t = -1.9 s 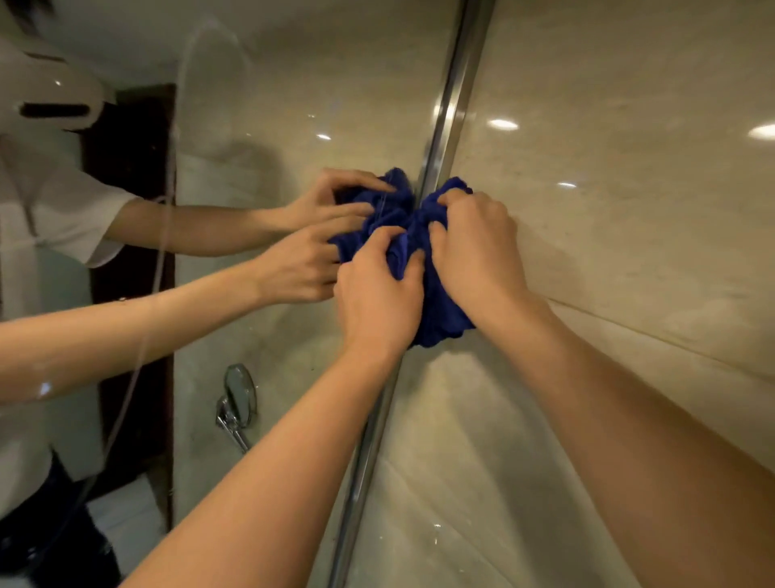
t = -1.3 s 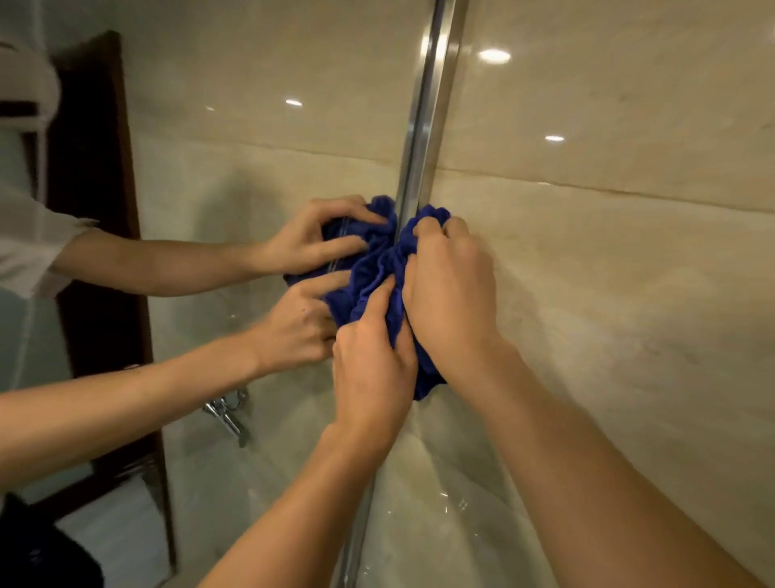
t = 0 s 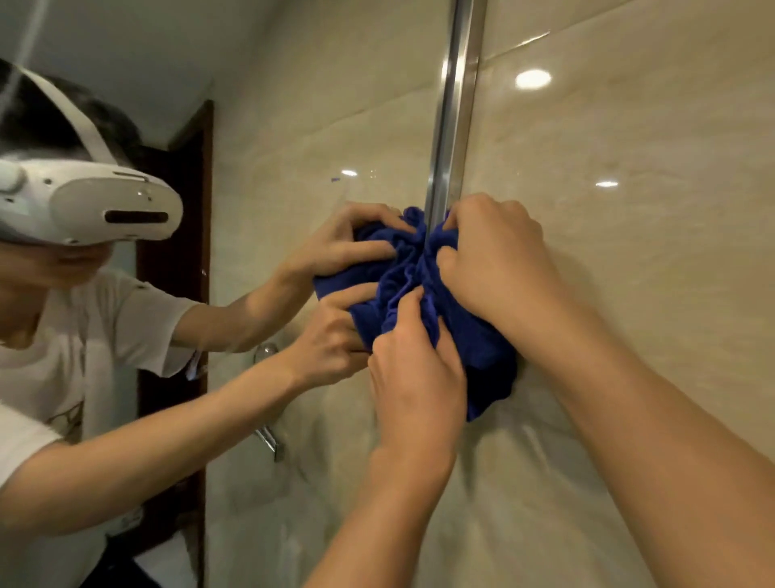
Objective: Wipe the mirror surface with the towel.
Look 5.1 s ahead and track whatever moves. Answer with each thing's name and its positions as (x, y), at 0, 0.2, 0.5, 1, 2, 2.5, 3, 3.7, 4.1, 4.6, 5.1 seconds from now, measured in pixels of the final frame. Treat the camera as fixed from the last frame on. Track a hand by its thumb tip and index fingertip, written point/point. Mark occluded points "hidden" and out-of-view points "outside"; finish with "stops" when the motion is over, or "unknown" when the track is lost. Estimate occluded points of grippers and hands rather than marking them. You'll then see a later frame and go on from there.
blue towel: (451, 321) (441, 373) (438, 406) (460, 251) (413, 499) (434, 366) (420, 446) (428, 477) (404, 540) outside outside
right hand: (449, 237)/(444, 224) (441, 302)/(435, 287) (437, 338)/(433, 332) (459, 155)/(458, 143) (427, 427)/(424, 410) (441, 292)/(444, 267) (428, 373)/(429, 353) (434, 417)/(432, 396) (418, 490)/(415, 464) outside (412, 545)/(410, 517)

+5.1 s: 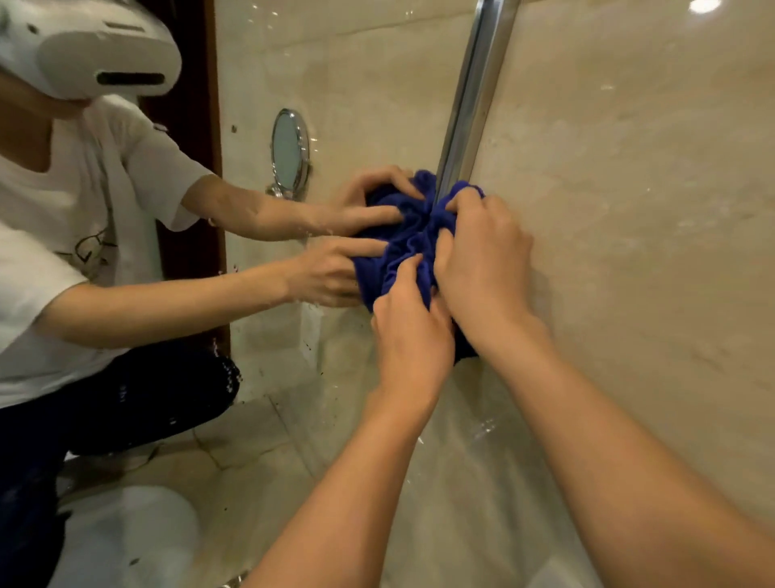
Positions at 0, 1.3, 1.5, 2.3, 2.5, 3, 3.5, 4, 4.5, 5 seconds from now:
blue towel: (434, 273) (403, 384) (395, 399) (362, 545) (363, 554) (374, 480) (363, 535) (370, 498) outside outside
left hand: (434, 283)/(419, 252) (402, 394)/(391, 366) (399, 413)/(387, 383) (364, 556)/(374, 552) (370, 556)/(371, 539) (378, 491)/(371, 459) (363, 540)/(360, 508) (376, 505)/(376, 483) outside outside
right hand: (457, 219)/(456, 200) (414, 351)/(418, 335) (407, 373)/(410, 360) (367, 526)/(370, 515) (372, 521)/(374, 506) (386, 459)/(387, 449) (376, 512)/(376, 497) (384, 480)/(384, 468) (371, 586)/(372, 575) outside

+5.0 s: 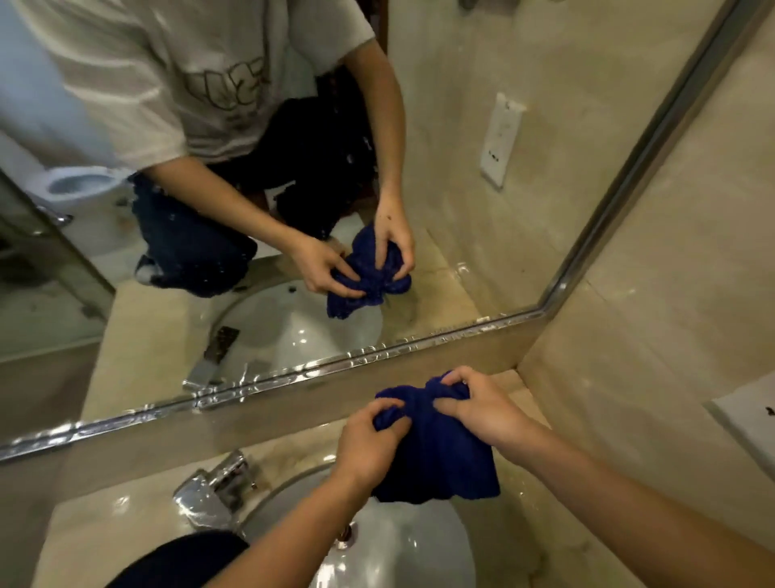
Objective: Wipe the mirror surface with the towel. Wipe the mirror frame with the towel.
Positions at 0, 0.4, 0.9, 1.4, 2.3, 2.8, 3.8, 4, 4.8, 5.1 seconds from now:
blue towel: (434, 443) (297, 425) (26, 541) outside outside outside outside outside outside outside
left hand: (413, 419)/(413, 407) (264, 395)/(275, 378) outside outside outside outside outside outside outside outside
right hand: (433, 401)/(438, 388) (304, 376)/(308, 358) (25, 501)/(17, 476) outside outside outside outside outside outside outside

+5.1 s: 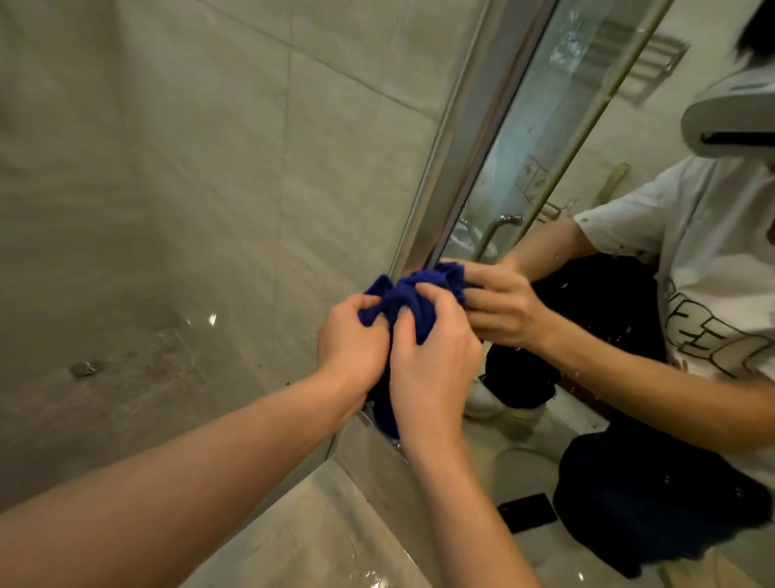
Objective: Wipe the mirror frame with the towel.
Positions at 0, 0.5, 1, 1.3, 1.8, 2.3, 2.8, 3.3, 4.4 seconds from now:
blue towel: (397, 333) (507, 107) (481, 160) outside (510, 89) outside (536, 21) outside hidden
left hand: (392, 309)/(396, 300) (499, 48)/(505, 55) (460, 114)/(459, 107) outside (491, 32)/(484, 40) outside outside unknown
right hand: (410, 300)/(422, 277) outside (512, 36)/(510, 22) outside outside unknown

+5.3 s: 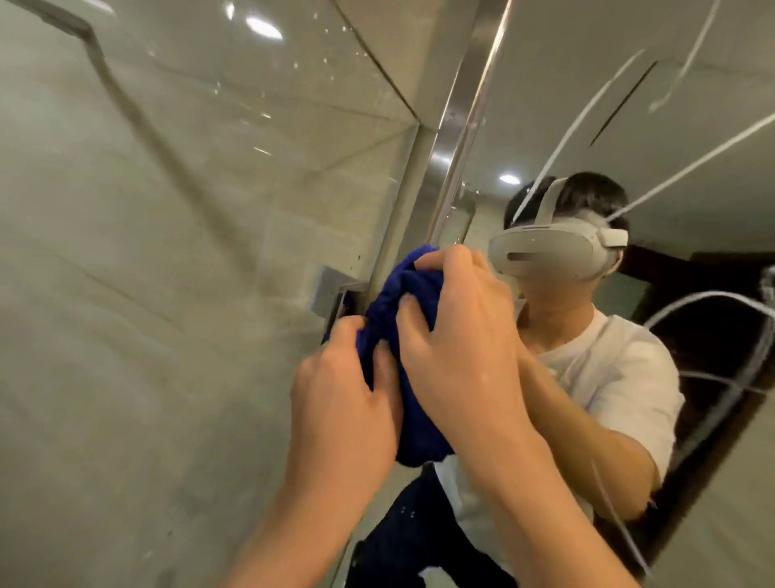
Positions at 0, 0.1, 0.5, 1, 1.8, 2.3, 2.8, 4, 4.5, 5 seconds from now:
blue towel: (404, 352) (418, 319) (439, 241) (448, 233) (440, 249) (426, 282) (515, 65) outside outside outside
left hand: (383, 335)/(393, 334) (392, 310)/(401, 307) (410, 229)/(420, 223) (419, 208)/(426, 203) (410, 230)/(415, 220) (397, 272)/(425, 249) (479, 63)/(485, 41) outside outside outside
right hand: (399, 293)/(408, 267) (418, 262)/(423, 235) (450, 183)/(452, 158) (457, 174)/(464, 151) (445, 165)/(457, 143) (418, 215)/(425, 192) outside outside outside outside

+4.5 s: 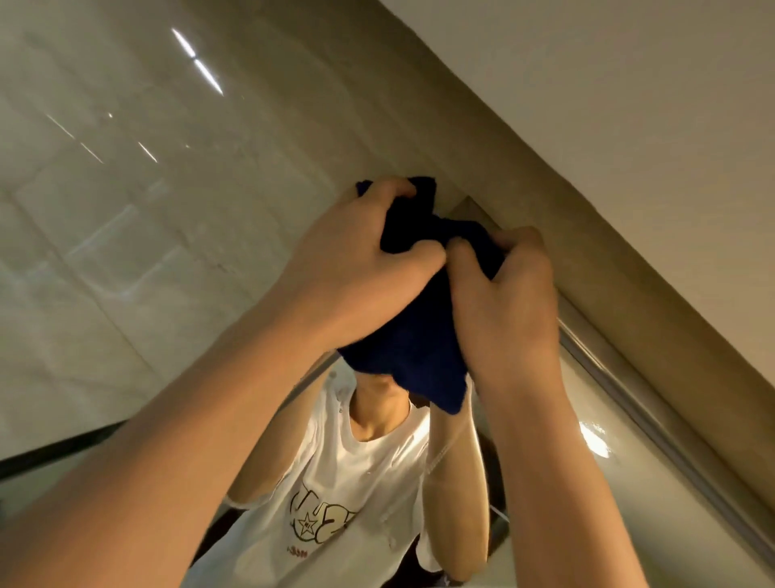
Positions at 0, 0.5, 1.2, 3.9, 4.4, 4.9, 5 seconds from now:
blue towel: (418, 303) (407, 309) (312, 416) outside outside outside outside
left hand: (438, 241)/(431, 179) (378, 249)/(414, 188) (277, 343)/(304, 295) outside outside outside outside
right hand: (458, 231)/(472, 231) (443, 249)/(448, 257) (340, 322)/(366, 316) outside outside outside outside

